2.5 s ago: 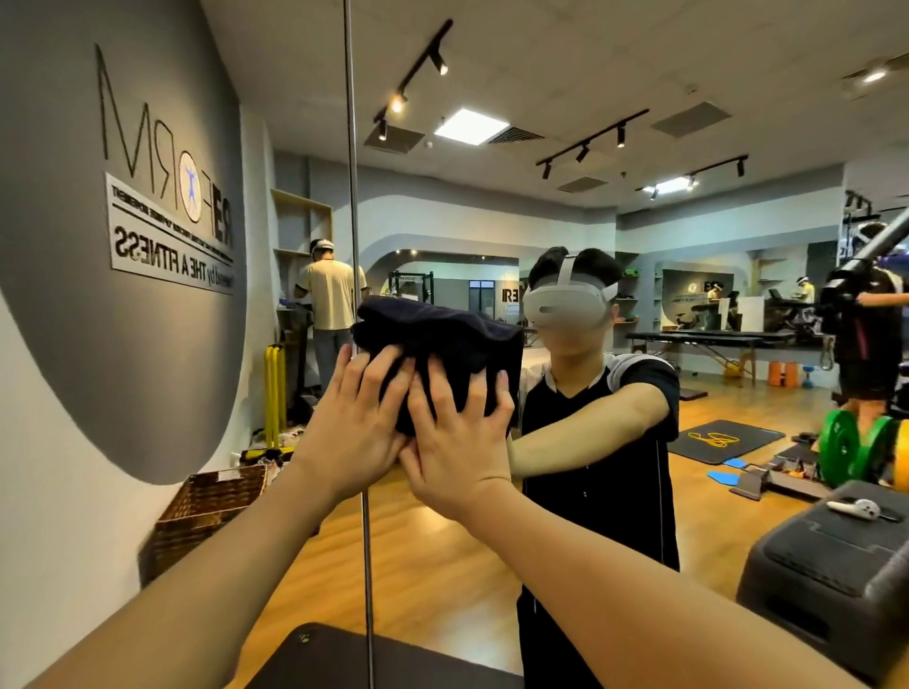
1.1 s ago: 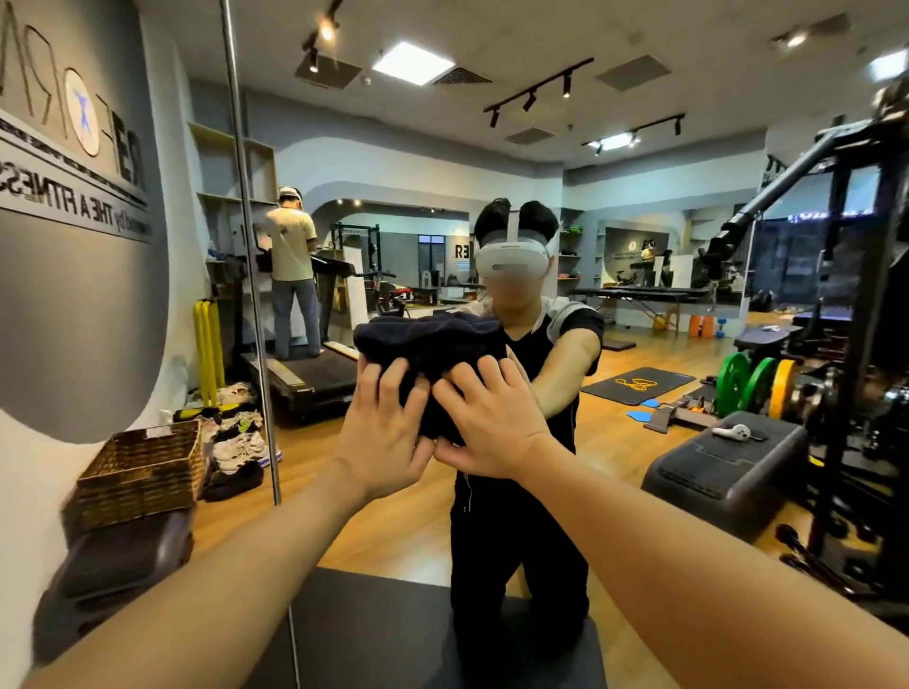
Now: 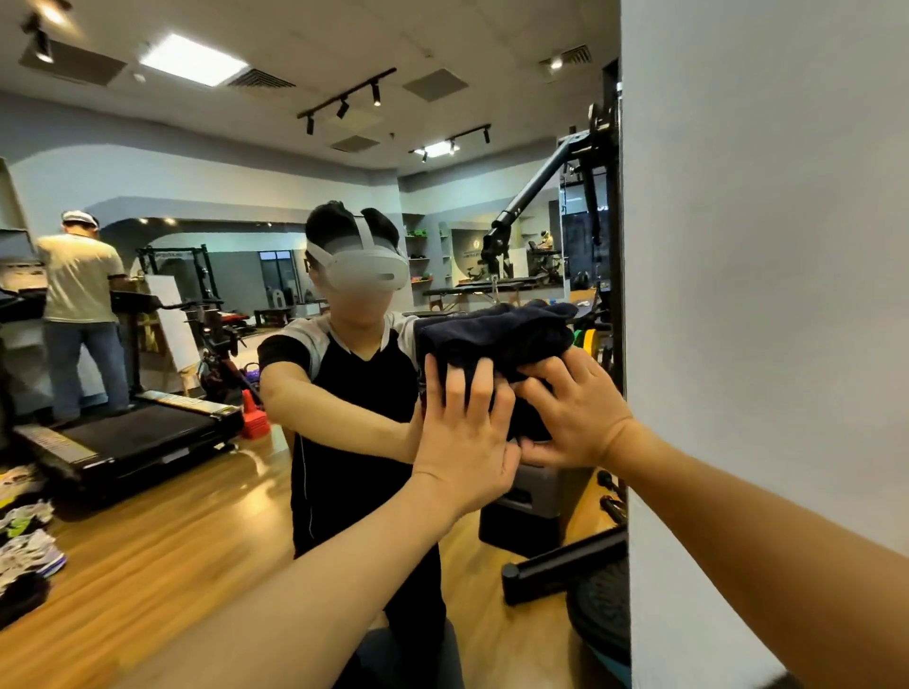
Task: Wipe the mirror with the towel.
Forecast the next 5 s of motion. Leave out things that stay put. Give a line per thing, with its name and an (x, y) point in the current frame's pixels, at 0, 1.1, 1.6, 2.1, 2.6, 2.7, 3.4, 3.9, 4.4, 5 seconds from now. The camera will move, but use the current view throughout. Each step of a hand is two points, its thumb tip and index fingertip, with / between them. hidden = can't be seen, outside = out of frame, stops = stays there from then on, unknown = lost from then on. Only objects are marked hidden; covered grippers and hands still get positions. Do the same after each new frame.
dark navy folded towel: (497, 369) (589, 445) (440, 475) (204, 516) outside outside outside (274, 598) (468, 538) (583, 514)
left hand: (510, 440)/(493, 379) (565, 505)/(568, 456) (386, 541)/(391, 498) (125, 620)/(123, 574) outside outside outside (259, 678)/(255, 633) (476, 599)/(477, 572) (582, 563)/(592, 553)
right hand: (515, 430)/(522, 380) (579, 507)/(585, 461) (399, 554)/(415, 487) (163, 629)/(161, 549) outside outside outside (289, 688)/(280, 619) (492, 618)/(485, 567) (601, 580)/(604, 543)

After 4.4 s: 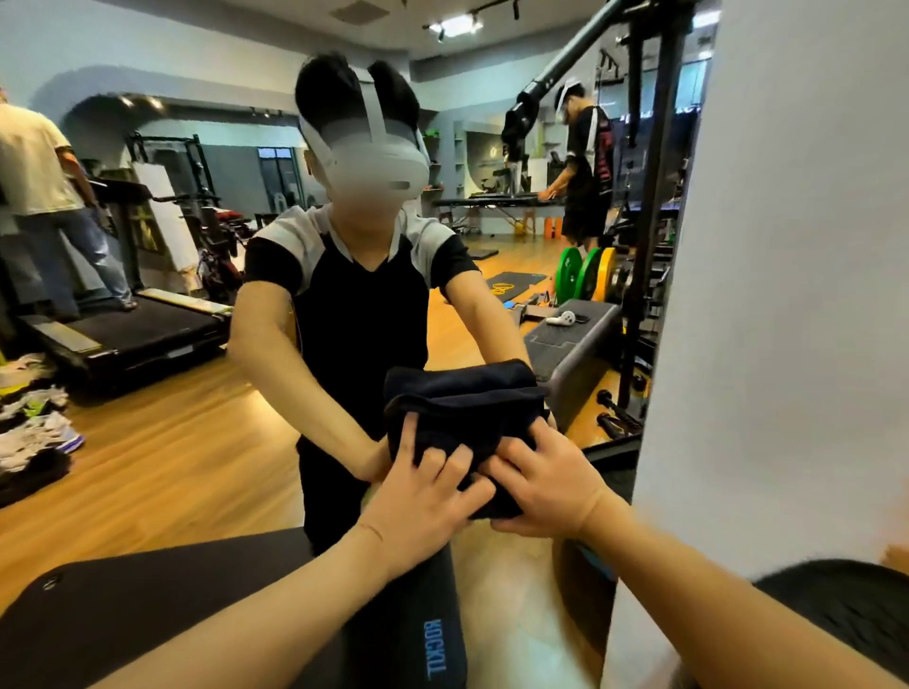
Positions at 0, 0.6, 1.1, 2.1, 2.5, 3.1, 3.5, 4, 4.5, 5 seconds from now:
dark navy folded towel: (469, 433) (597, 418) (594, 492) (320, 559) (87, 613) (24, 673) (101, 677) (389, 602) (566, 574) (590, 588)
left hand: (473, 494)/(477, 467) (589, 466)/(602, 457) (568, 556)/(592, 529) (258, 620)/(265, 611) (11, 675)/(21, 663) outside outside (391, 653)/(398, 631) (555, 601)/(566, 599) (583, 636)/(598, 623)
right hand: (489, 512)/(485, 463) (608, 484)/(616, 448) (601, 559)/(602, 523) (304, 646)/(305, 592) outside/(60, 651) outside outside (422, 663)/(417, 626) (573, 611)/(583, 588) (599, 639)/(597, 610)

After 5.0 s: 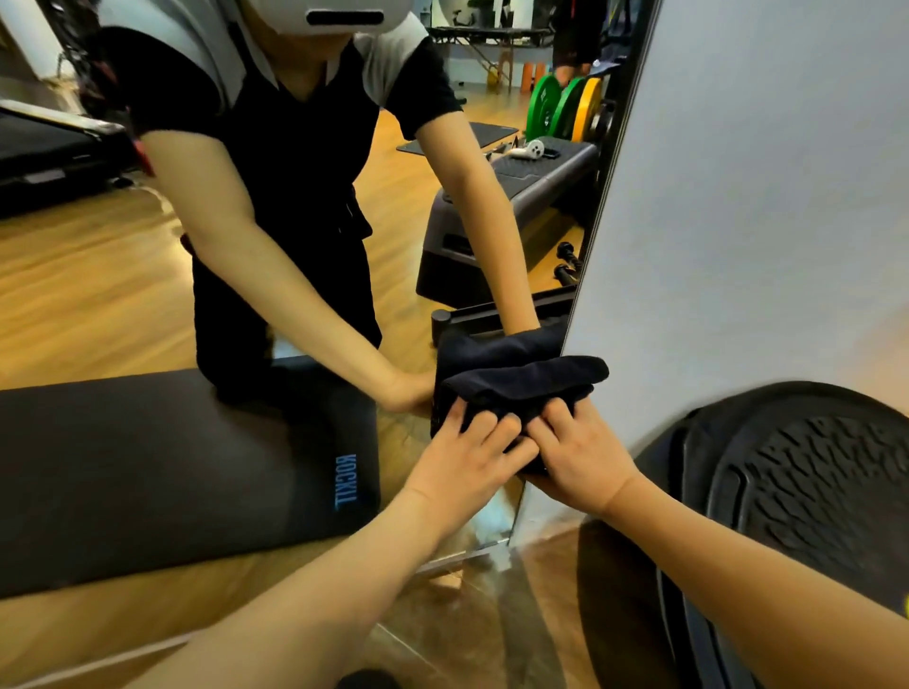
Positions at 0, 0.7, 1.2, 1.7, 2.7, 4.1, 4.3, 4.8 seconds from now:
dark navy folded towel: (511, 398) (369, 463) (124, 520) outside (150, 564) (469, 531) (423, 543) (258, 592)
left hand: (495, 450)/(515, 434) (333, 505)/(339, 509) (30, 571)/(46, 578) outside (114, 618)/(132, 621) (446, 578)/(466, 547) (395, 592)/(411, 562) (209, 645)/(225, 622)
right hand: (515, 455)/(518, 425) (350, 520)/(356, 484) (137, 580)/(117, 559) outside (178, 596)/(170, 595) (487, 602)/(467, 561) (453, 615)/(425, 571) (278, 649)/(245, 613)

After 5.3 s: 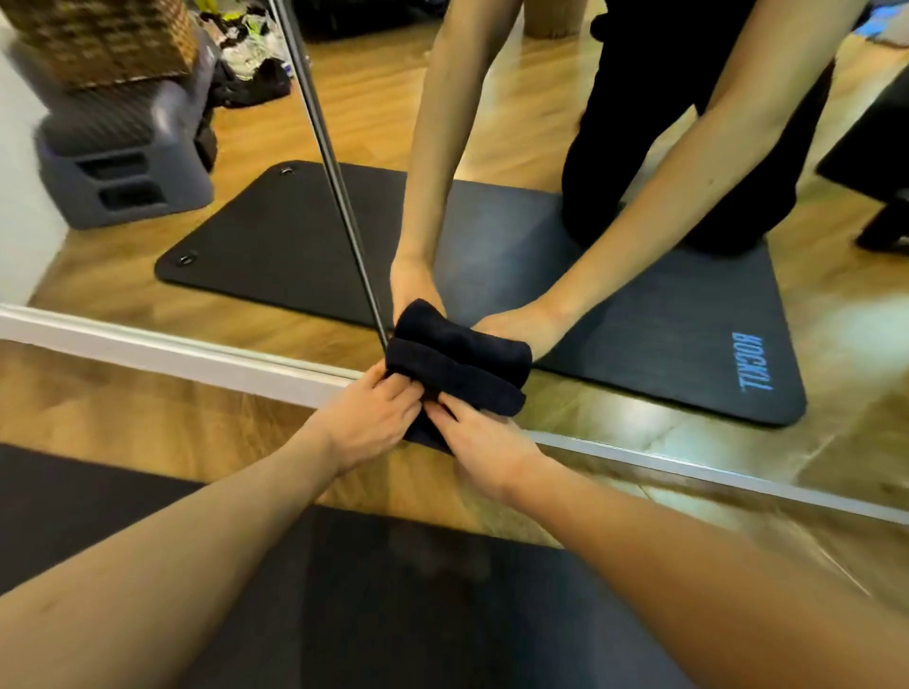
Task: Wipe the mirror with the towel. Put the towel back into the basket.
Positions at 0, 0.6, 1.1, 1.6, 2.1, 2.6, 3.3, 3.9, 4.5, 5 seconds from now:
dark navy folded towel: (452, 384) (425, 384) (490, 404) (679, 59) hidden hidden hidden hidden hidden hidden
left hand: (405, 411)/(404, 396) (413, 395)/(370, 341) (470, 429)/(459, 411) (616, 106)/(577, 19) unknown
right hand: (453, 434)/(425, 385) (470, 420)/(459, 364) (527, 449)/(515, 418) (812, 129)/(772, 55) unknown

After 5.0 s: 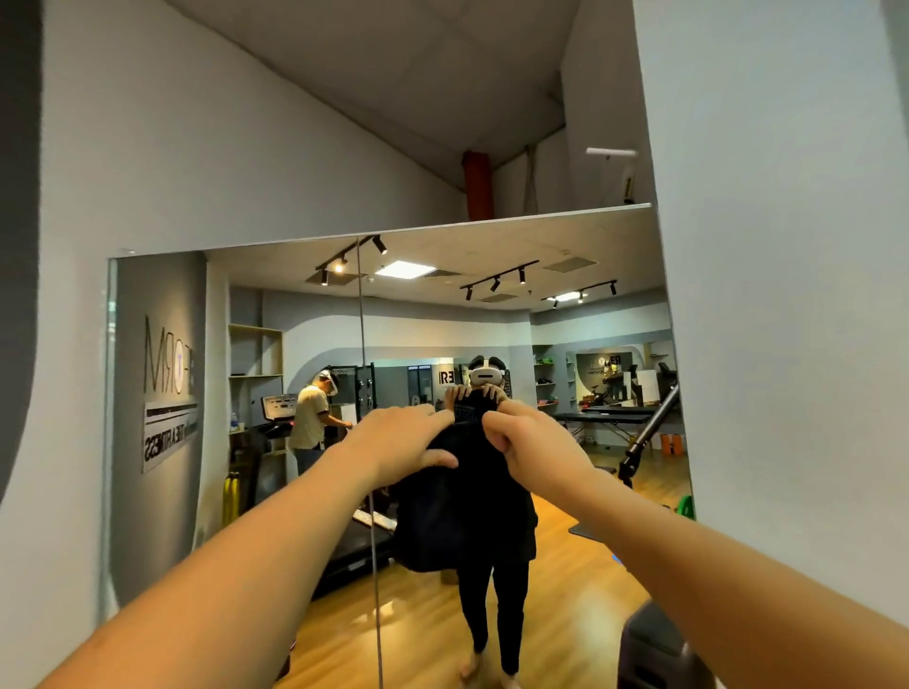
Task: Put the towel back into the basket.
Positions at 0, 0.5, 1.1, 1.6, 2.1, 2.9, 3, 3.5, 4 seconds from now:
dark navy folded towel: (462, 493) outside outside hidden hidden hidden hidden hidden hidden
left hand: (460, 457)/(445, 429) (289, 635)/(305, 546) outside unknown
right hand: (513, 443)/(502, 447) (399, 605)/(359, 633) outside unknown

